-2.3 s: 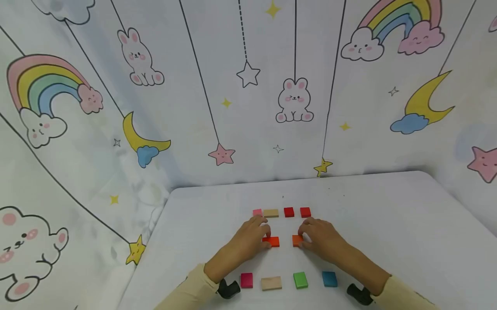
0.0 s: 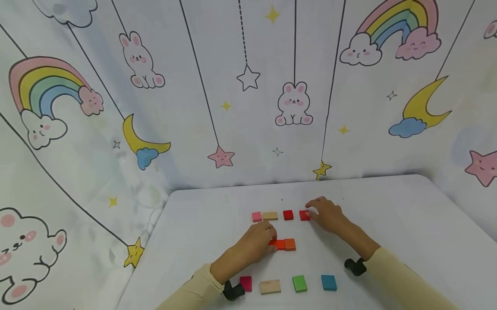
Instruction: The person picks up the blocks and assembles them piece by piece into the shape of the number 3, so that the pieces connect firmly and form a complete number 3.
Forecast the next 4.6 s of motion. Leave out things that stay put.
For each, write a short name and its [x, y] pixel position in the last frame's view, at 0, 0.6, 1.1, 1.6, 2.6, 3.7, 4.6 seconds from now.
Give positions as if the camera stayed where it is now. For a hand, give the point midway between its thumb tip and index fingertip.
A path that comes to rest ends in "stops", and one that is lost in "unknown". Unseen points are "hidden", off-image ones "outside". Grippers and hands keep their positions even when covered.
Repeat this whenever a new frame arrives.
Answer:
red square block: [304, 215] [302, 222] [296, 230] [293, 233] stops
right hand: [309, 213] [307, 221] [300, 231] [297, 235] [297, 236] [293, 215] [294, 216]

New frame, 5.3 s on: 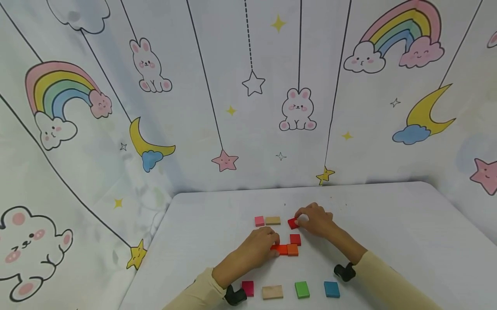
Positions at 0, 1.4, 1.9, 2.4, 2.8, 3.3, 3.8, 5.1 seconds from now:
right hand: [299, 223] [299, 228] [299, 228] [300, 229] [299, 228] [295, 225] [289, 222] [276, 220]

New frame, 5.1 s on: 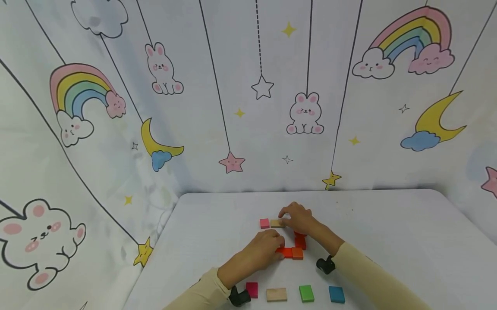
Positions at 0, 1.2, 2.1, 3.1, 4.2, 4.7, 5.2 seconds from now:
right hand: [282, 222] [283, 224] [287, 227] [290, 230] [271, 224] stops

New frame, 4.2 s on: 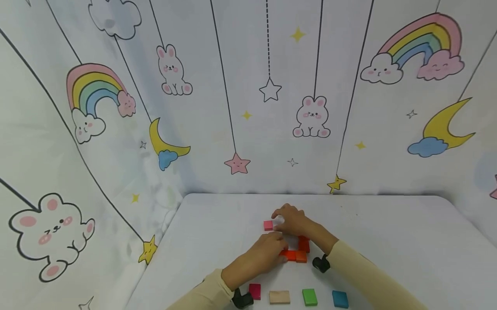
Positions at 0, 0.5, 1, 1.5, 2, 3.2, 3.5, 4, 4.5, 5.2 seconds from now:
light pink square block: [268, 226] [268, 225] [268, 225] [271, 226] [274, 227] stops
right hand: [275, 226] [273, 227] [272, 227] [275, 228] [279, 230] [281, 232] [281, 232] [286, 228] [313, 237] [344, 300]

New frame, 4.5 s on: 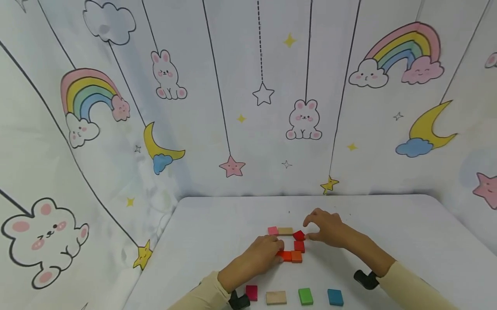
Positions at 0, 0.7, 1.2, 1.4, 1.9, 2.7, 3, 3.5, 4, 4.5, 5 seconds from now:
blue square block: [335, 297] [335, 297] [329, 289] [326, 286] [312, 276] [304, 268] stops
right hand: [307, 237] [339, 297] [335, 295] [330, 292] [317, 283] [308, 273] [308, 273] [307, 272] [307, 292] [310, 303] [311, 301]

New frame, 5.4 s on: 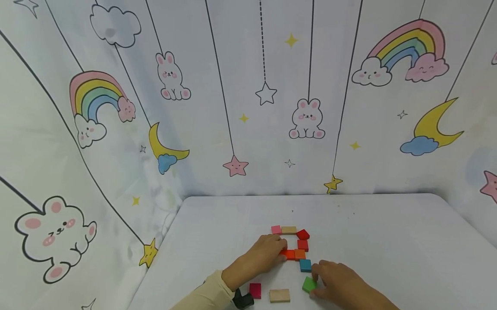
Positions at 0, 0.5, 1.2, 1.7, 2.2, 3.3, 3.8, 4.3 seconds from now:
right hand: [315, 295] [315, 295] [314, 293] [316, 294] [316, 293] [314, 289] [314, 287] [313, 283]

